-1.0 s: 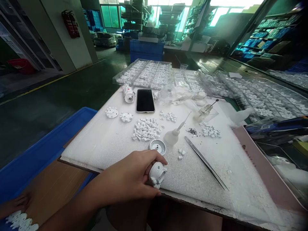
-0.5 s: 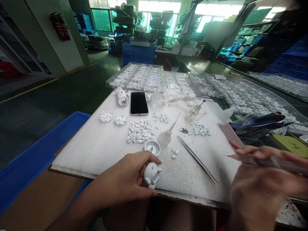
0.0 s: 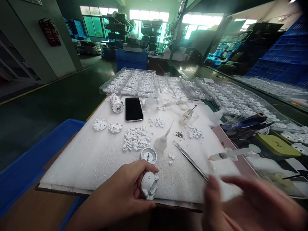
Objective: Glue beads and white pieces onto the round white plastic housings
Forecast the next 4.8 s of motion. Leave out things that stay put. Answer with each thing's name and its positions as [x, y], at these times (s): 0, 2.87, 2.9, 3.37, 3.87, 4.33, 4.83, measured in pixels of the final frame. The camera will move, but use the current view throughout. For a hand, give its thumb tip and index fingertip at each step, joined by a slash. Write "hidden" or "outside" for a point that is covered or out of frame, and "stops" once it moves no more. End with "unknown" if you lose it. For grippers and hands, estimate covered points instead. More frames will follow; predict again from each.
metal tweezers: [192, 161] [188, 183] stops
right hand: [200, 166]/[238, 154] [195, 181]/[185, 181] [193, 181]/[184, 181] unknown

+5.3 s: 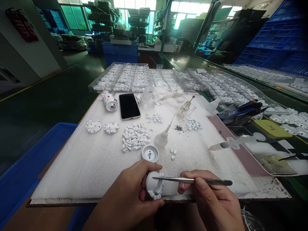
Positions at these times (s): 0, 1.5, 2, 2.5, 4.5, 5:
round white plastic housing: [154, 185] [101, 146] [89, 142] [91, 144] [89, 140] [89, 140]
metal tweezers: [193, 180] hidden hidden [206, 177] [193, 158] [193, 158]
left hand: [159, 204]/[161, 174] [112, 144]/[99, 136] [103, 140]/[88, 132] [98, 144]/[78, 129] unknown

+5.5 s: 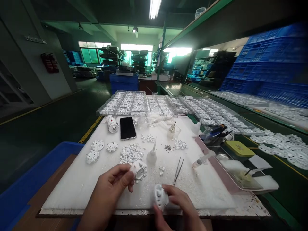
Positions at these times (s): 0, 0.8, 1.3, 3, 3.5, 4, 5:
round white plastic housing: [139, 171] [128, 184] [128, 185] [126, 185] [127, 186] [129, 189] [129, 191]
round white plastic housing: [160, 197] [145, 181] [144, 181] [147, 182] stops
clear syringe with orange tip: [203, 160] [203, 160] [203, 160] [203, 160] [206, 159] [190, 161] [157, 164]
left hand: [135, 168]/[135, 173] [128, 177]/[125, 180] [125, 174]/[124, 178] [126, 191]/[121, 164] [126, 194]/[125, 163] [123, 201]/[125, 166] [121, 203]/[126, 173]
right hand: [162, 200]/[169, 196] [145, 188]/[145, 180] [146, 189]/[143, 182] unknown

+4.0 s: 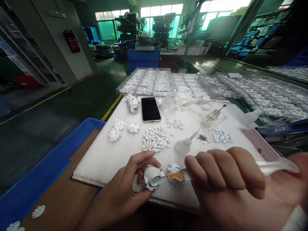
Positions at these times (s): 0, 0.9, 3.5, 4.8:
round white plastic housing: [153, 178] [153, 179] [156, 183] [176, 195]
clear syringe with orange tip: [258, 167] [199, 161] [301, 191] [301, 191]
left hand: [147, 189]/[151, 154] [145, 191]/[153, 162] [149, 191]/[156, 161] [171, 217]/[160, 175]

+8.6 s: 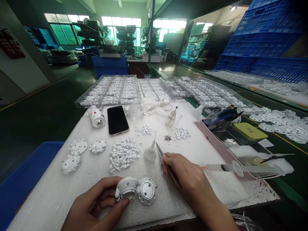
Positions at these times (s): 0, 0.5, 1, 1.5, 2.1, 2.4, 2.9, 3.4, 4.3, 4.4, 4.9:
metal tweezers: [168, 166] [168, 165] [184, 165] [171, 182] [167, 178] stops
right hand: [169, 164]/[164, 164] [169, 162]/[164, 163] [176, 163]/[176, 160] [166, 176]/[167, 181] [164, 174]/[164, 179] stops

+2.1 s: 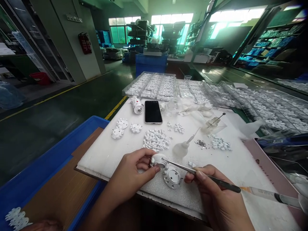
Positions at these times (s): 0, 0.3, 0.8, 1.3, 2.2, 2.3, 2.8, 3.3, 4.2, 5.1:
round white plastic housing: [158, 161] [159, 162] [159, 162] [159, 162] [159, 162] [159, 162] [159, 163] [159, 162] [160, 164] [125, 143]
metal tweezers: [200, 175] [200, 175] [200, 176] [201, 176] [200, 176] [200, 176] [201, 177] [201, 176] [237, 198] [207, 180]
left hand: [162, 168]/[159, 157] [161, 167]/[158, 157] [162, 167]/[159, 157] [162, 168]/[159, 158] [162, 168]/[159, 158] [162, 168]/[159, 158] [162, 169]/[161, 159] [162, 168]/[160, 158] [162, 169]/[159, 161] [128, 146]/[128, 137]
right hand: [195, 172]/[192, 177] [194, 172]/[191, 177] [193, 172]/[191, 175] [195, 173]/[193, 177] [193, 172]/[192, 176] [194, 173]/[192, 177] [194, 173]/[193, 177] [194, 173]/[193, 176] [242, 216]/[226, 186] unknown

